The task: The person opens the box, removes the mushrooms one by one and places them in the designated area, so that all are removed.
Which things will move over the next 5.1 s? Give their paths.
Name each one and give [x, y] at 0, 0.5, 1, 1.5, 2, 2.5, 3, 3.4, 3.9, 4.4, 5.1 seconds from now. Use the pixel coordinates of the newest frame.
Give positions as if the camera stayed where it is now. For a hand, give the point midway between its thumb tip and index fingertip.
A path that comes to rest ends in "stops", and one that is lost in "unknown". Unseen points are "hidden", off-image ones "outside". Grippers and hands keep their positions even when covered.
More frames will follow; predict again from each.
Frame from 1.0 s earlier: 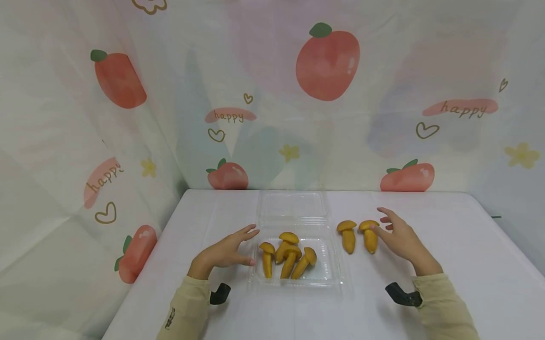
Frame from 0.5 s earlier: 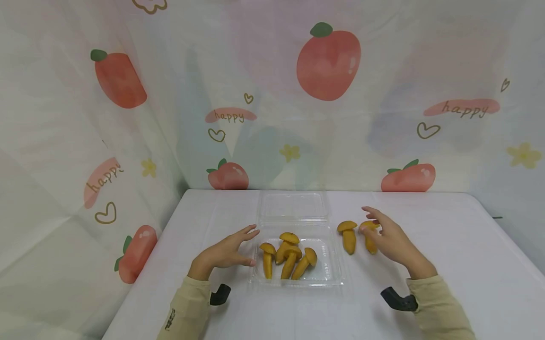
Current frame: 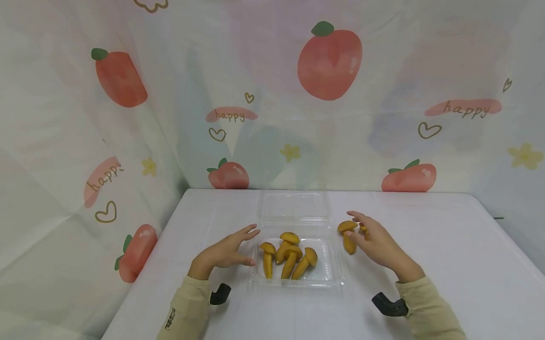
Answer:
yellow mushroom: [306, 262] [306, 262] [306, 262] [306, 262] [306, 261] [310, 259] [312, 246] [316, 242] [321, 237] [328, 232] [344, 226]
right hand: [355, 222] [344, 226] [329, 235] [318, 251] [320, 254] [320, 248] [323, 237] [327, 233] [330, 230] [339, 223] [352, 215]

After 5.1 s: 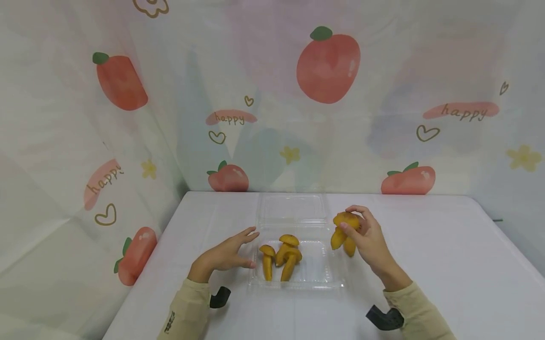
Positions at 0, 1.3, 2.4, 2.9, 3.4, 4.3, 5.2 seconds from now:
yellow mushroom: [343, 229] [387, 224] [398, 233] [395, 238] [394, 239] stops
right hand: [351, 217] [390, 211] [403, 220] [404, 225] [402, 227] [401, 227] [410, 223]

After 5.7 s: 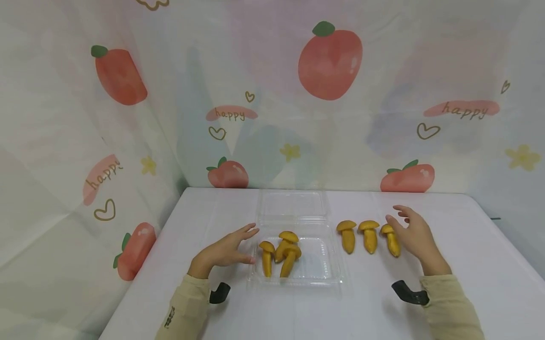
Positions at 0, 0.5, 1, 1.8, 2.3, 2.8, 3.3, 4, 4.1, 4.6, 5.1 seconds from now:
right hand: [399, 211] [373, 213] [348, 222] [321, 239] [306, 248] [300, 259] [302, 262] [302, 258] stops

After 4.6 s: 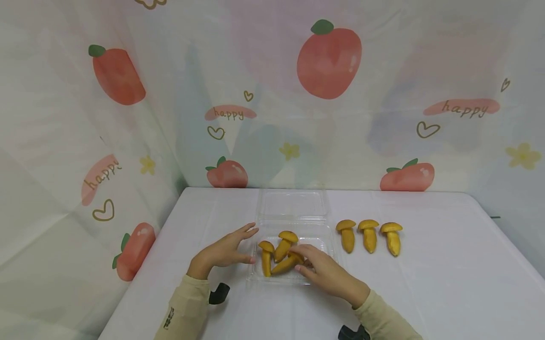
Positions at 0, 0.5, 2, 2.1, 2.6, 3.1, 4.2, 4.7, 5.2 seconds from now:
yellow mushroom: [289, 263] [293, 261] [306, 254] [306, 254] [307, 253] [316, 247] [339, 231] [346, 227] [355, 228]
right hand: [302, 257] [303, 257] [316, 240] [316, 240] [314, 240] [322, 235] [345, 220] [353, 216] [360, 216]

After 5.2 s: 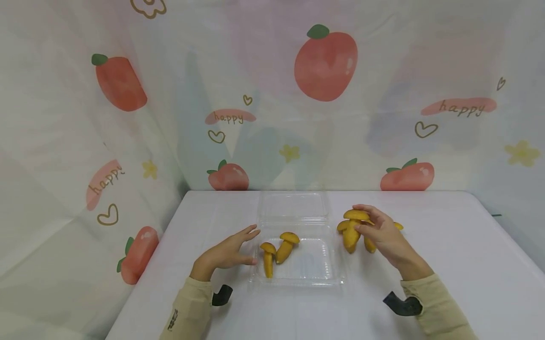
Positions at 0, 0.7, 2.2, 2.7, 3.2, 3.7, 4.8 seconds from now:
yellow mushroom: [354, 228] [373, 232] [410, 235] [420, 236] stops
right hand: [360, 216] [382, 214] [413, 220] [421, 222] stops

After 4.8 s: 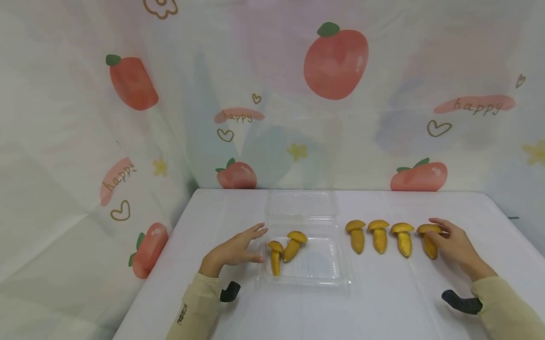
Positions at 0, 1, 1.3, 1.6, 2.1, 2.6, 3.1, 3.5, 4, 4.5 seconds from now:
right hand: [436, 224] [431, 216] [414, 217] [396, 221] [371, 225] [347, 226] [326, 231] [314, 238] [305, 241] [302, 243]

